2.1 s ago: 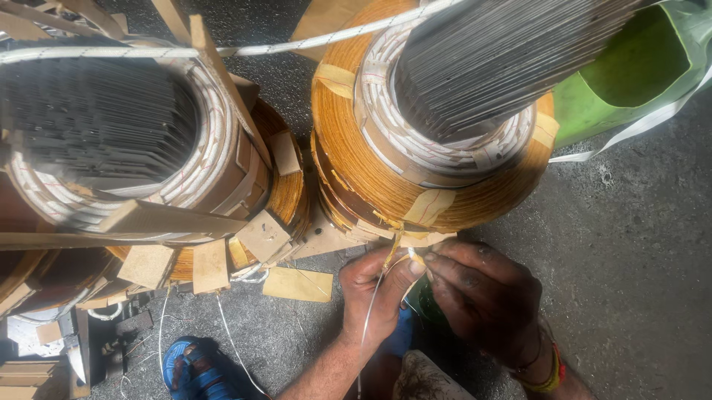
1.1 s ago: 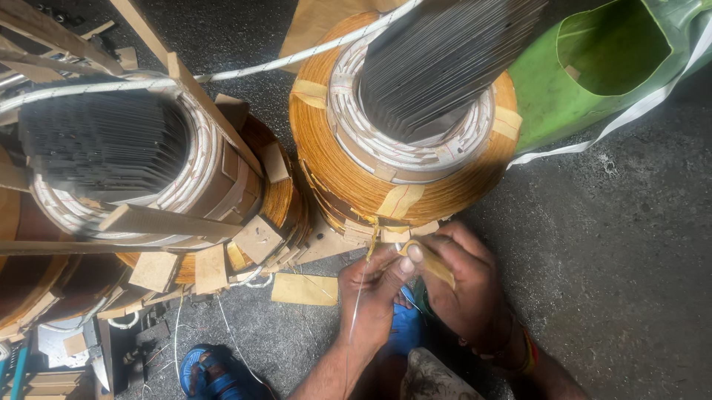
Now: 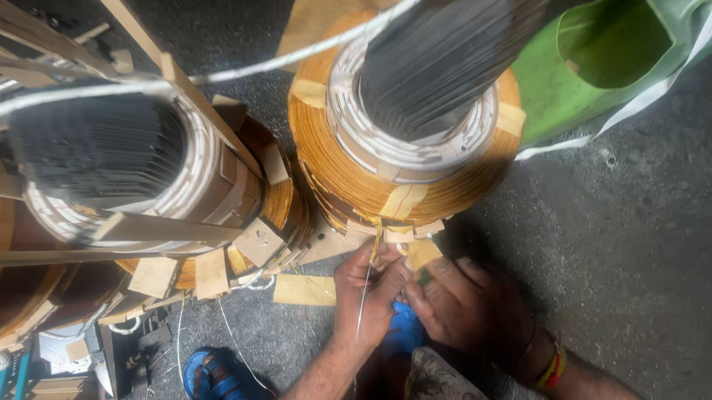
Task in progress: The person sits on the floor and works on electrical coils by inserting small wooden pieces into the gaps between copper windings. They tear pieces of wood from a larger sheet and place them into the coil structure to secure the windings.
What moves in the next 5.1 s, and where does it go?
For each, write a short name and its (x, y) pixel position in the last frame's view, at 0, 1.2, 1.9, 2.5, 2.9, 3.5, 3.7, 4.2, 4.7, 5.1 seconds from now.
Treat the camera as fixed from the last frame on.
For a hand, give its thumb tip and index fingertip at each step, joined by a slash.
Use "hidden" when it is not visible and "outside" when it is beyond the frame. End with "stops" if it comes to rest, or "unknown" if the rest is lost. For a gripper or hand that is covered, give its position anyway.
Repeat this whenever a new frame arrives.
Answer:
tan crepe paper strip: (421, 254) (430, 278) (416, 241) (411, 252) (403, 260) (421, 274) (425, 277) (411, 243) (395, 249) (413, 251)
left hand: (409, 265)/(407, 256) (395, 269)/(404, 255) (412, 258)/(412, 241) (411, 266)/(408, 252) (408, 273)/(404, 264) (414, 260)/(408, 275) (410, 259)/(406, 272) (415, 266)/(423, 258) (408, 271)/(394, 250) (420, 271)/(407, 259)
right hand: (410, 288)/(434, 294) (450, 267)/(450, 232) (420, 302)/(431, 286) (425, 310)/(445, 311) (420, 306)/(417, 272) (432, 273)/(434, 236) (442, 282)/(442, 244) (443, 292)/(440, 265) (415, 317)/(423, 300) (447, 310)/(462, 313)

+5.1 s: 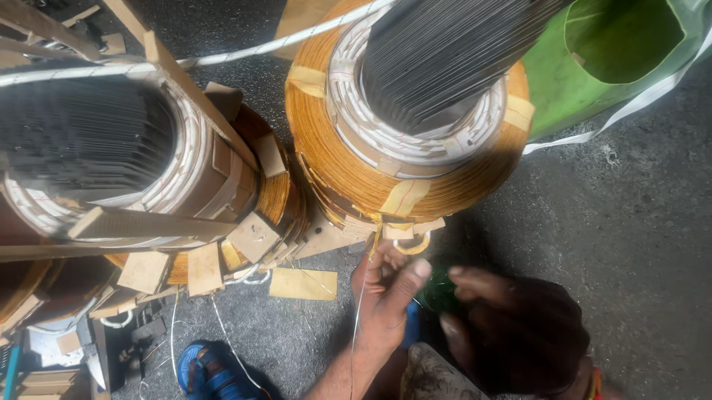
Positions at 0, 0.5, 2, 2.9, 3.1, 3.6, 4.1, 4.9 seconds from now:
tan crepe paper strip: (414, 247) (428, 247) (408, 255) (415, 250) (402, 258) (418, 252) stops
left hand: (420, 267)/(407, 255) (421, 250)/(418, 260) (422, 265)/(403, 251) (418, 259)/(412, 251) (417, 268)/(402, 262) (422, 261)/(406, 258) (423, 258)/(412, 249) (411, 254)/(414, 254)
right hand: (447, 308)/(463, 311) (441, 256)/(447, 226) (447, 321)/(461, 314) (439, 245)/(448, 230) (442, 253)/(457, 239) (434, 310)/(425, 295) (431, 306)/(445, 276) (455, 261)/(474, 235)

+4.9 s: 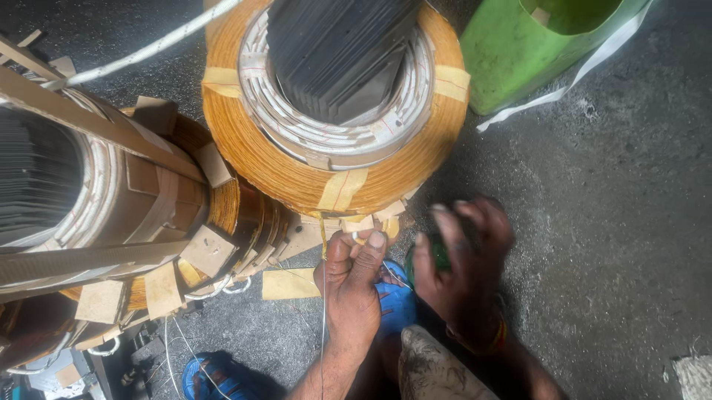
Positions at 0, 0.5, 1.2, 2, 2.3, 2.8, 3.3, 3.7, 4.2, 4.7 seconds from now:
tan crepe paper strip: (386, 230) (383, 228) (364, 238) (351, 229) (359, 230) (355, 239) (374, 227) (370, 222) stops
tan crepe paper strip: (293, 283) (293, 283) (293, 283) (293, 283) (293, 283) (293, 283) (293, 283) (293, 283) (335, 318) outside
left hand: (375, 237)/(380, 237) (373, 235)/(379, 231) (391, 240)/(387, 227) (375, 246)/(352, 226) (386, 247)/(358, 226) (379, 230)/(384, 226) (389, 235)/(403, 237) (330, 308)/(332, 293) outside outside
right hand: (422, 238)/(434, 208) (420, 269)/(401, 252) (392, 230)/(380, 218) (413, 290)/(430, 288) (397, 294)/(408, 278) (427, 291)/(432, 290) (408, 222)/(409, 219) (363, 301)/(361, 286) (372, 321)/(370, 310) outside

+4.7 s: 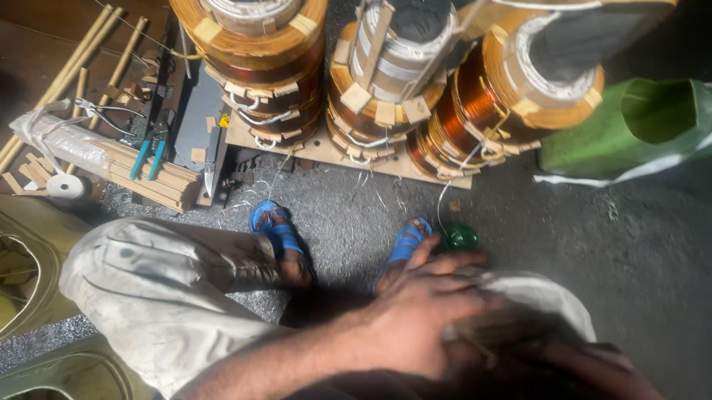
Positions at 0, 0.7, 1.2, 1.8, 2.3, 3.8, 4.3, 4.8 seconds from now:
tan crepe paper strip: (484, 333) (494, 318) (493, 314) (472, 357) (475, 216) (351, 217) stops
left hand: (469, 358)/(492, 306) (438, 293)/(455, 293) (446, 305)/(443, 296) (452, 335)/(434, 303) (409, 221)/(412, 205) (354, 201)/(355, 204) (353, 201)/(359, 201) (360, 218)/(368, 214)
right hand: (564, 343)/(573, 312) (546, 354)/(550, 344) (527, 332)/(580, 312) (531, 344)/(568, 315) (480, 232)/(478, 225) (457, 260)/(462, 248) (454, 260)/(489, 237) (372, 220)/(368, 209)

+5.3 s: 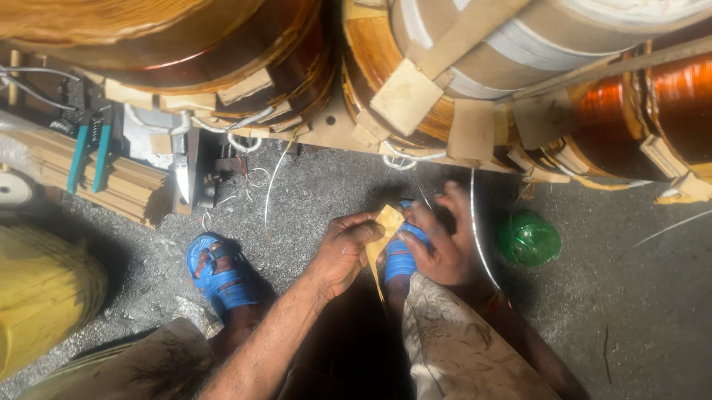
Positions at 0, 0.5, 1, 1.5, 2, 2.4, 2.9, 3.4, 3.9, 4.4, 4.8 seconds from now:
tan crepe paper strip: (380, 237) (382, 235) (392, 197) (404, 187) (399, 187) (386, 198) (394, 190) (397, 186) (417, 190) (414, 171) (404, 180)
left hand: (382, 229)/(393, 221) (380, 229)/(389, 221) (391, 184)/(394, 169) (404, 179)/(418, 169) (403, 178)/(410, 171) (400, 173)/(408, 174) (402, 182)/(405, 172) (400, 181)/(410, 181) (393, 186)/(400, 182) (400, 177)/(400, 172) (404, 177)/(407, 164)
right hand: (401, 233)/(411, 206) (403, 227)/(403, 219) (437, 211)/(443, 189) (412, 185)/(416, 167) (422, 178)/(422, 169) (404, 199)/(393, 180) (403, 182)/(403, 165) (408, 191)/(399, 175) (412, 180)/(407, 180) (403, 224)/(414, 222) (398, 223)/(409, 212)

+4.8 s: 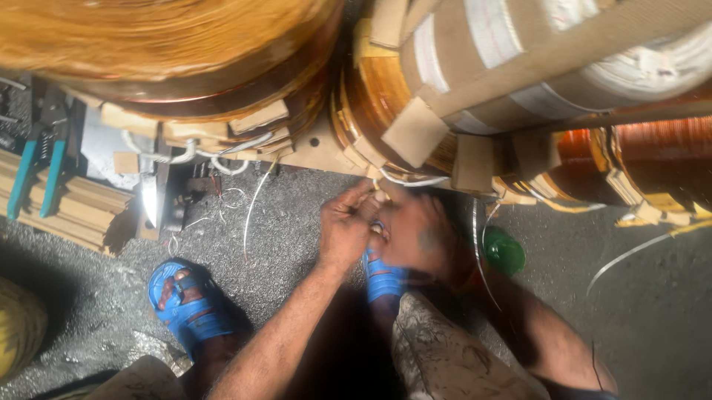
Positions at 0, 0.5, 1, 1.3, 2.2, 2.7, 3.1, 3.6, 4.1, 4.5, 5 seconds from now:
tan crepe paper strip: (380, 198) (384, 200) (389, 203) (391, 209) (391, 193) (381, 193) (396, 195) (399, 212) (409, 224) (406, 200) (379, 188)
left hand: (380, 195)/(382, 182) (378, 194)/(376, 193) (390, 211)/(380, 220) (380, 209)/(367, 206) (390, 199)/(389, 192) (388, 198)/(388, 186) (396, 208)/(397, 199) (399, 200)/(397, 213) (399, 202)/(395, 204) (398, 210)/(405, 200) (388, 195)/(388, 187)
right hand: (376, 240)/(386, 229) (378, 241)/(387, 232) (405, 221)/(415, 193) (399, 219)/(403, 200) (415, 247)/(412, 240) (389, 242)/(401, 230) (405, 248)/(417, 246) (405, 220)/(417, 199) (418, 228)/(422, 206) (435, 199)/(429, 183) (402, 247)/(413, 239)

